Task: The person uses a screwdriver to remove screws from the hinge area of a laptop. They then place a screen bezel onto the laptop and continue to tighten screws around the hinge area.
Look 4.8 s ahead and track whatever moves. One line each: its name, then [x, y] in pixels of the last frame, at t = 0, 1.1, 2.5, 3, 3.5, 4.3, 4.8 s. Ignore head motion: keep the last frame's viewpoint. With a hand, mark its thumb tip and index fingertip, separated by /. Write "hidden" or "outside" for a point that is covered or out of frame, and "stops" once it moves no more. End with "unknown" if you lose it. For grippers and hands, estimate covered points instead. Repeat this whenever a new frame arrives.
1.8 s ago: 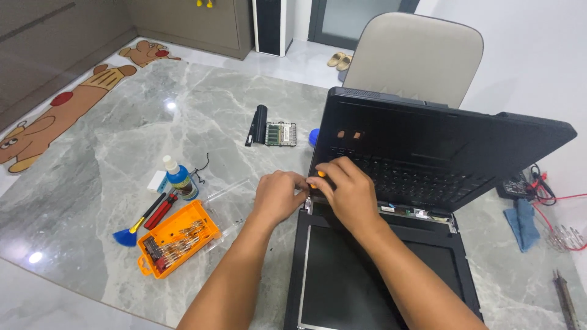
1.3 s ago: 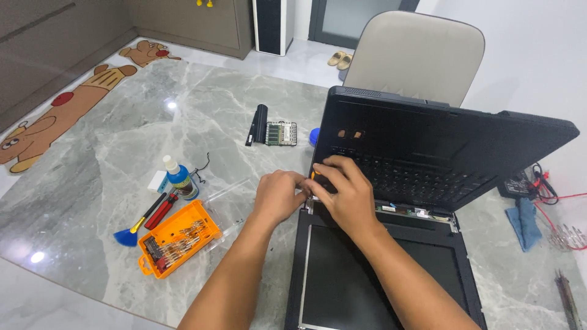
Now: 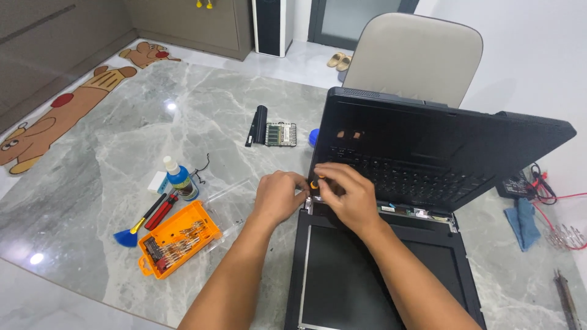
orange and black screwdriver: [317, 182] [317, 180] [381, 176] [386, 187] [337, 185] [322, 180] [316, 182]
right hand: [318, 178]/[314, 171] [317, 184]/[314, 172] [391, 178]/[398, 171] [395, 190]/[402, 181] [342, 186]/[345, 174] [327, 179]/[330, 170] [319, 171]/[320, 170]

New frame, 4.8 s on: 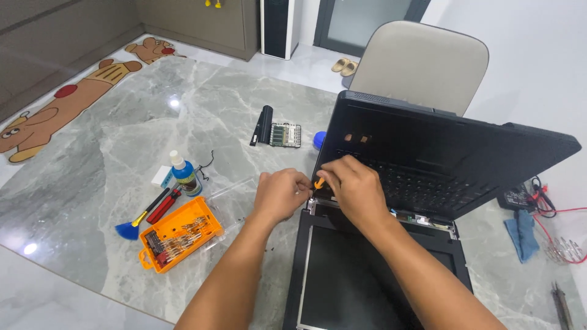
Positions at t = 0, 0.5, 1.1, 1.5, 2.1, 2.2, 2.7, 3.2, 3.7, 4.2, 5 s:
orange and black screwdriver: [320, 182] [321, 177] [316, 180] [322, 170] [315, 174] [317, 171] [318, 176] [320, 172] [319, 171] [319, 176] [318, 170]
left hand: [308, 192]/[310, 185] [315, 181]/[319, 165] [315, 178]/[317, 166] [321, 181]/[319, 169] [318, 183]/[315, 171] [318, 180]/[314, 171] [313, 181]/[316, 168] [316, 181]/[315, 170] stops
right hand: [324, 171]/[325, 170] [320, 170]/[325, 169] [320, 172]/[314, 168] [321, 170]/[326, 167] [319, 177]/[312, 170] [317, 175]/[319, 167] [331, 181]/[314, 173] [326, 172]/[326, 170] [322, 174]/[320, 166] [325, 181]/[313, 175] [321, 176]/[320, 166]

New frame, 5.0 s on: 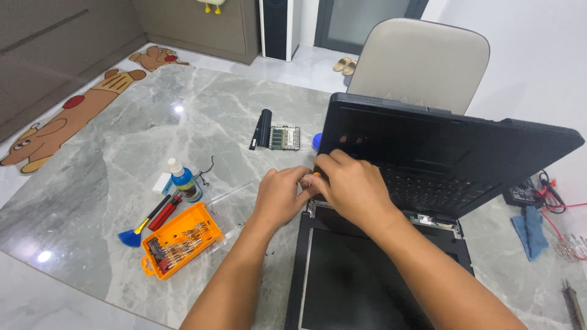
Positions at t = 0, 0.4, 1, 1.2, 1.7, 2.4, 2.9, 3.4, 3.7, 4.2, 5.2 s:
orange and black screwdriver: [317, 175] [319, 182] [321, 185] [325, 183] [337, 183] [362, 195] [360, 197] [363, 200] stops
left hand: [315, 191]/[313, 178] [312, 191]/[312, 177] [305, 192]/[308, 185] [306, 194]/[309, 187] [311, 196]/[312, 193] stops
right hand: [320, 181]/[319, 171] [326, 187]/[312, 180] [334, 186]/[323, 181] [338, 185]/[328, 178] [350, 183]/[341, 176] [375, 199]/[366, 189] [374, 199]/[365, 191] [374, 202]/[366, 194] stops

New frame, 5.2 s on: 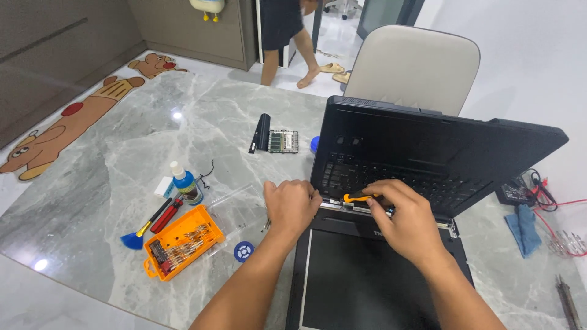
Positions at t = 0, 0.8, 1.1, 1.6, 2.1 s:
orange and black screwdriver: [360, 197] [365, 198] [374, 207] [429, 242] [520, 287]
left hand: [313, 193]/[311, 194] [271, 190]/[277, 184] [294, 198]/[299, 195] [292, 198]/[295, 206] [270, 197]/[276, 209]
right hand: [370, 200]/[363, 192] [380, 200]/[373, 192] [391, 210]/[387, 202] [454, 253]/[455, 241] [530, 306]/[537, 313]

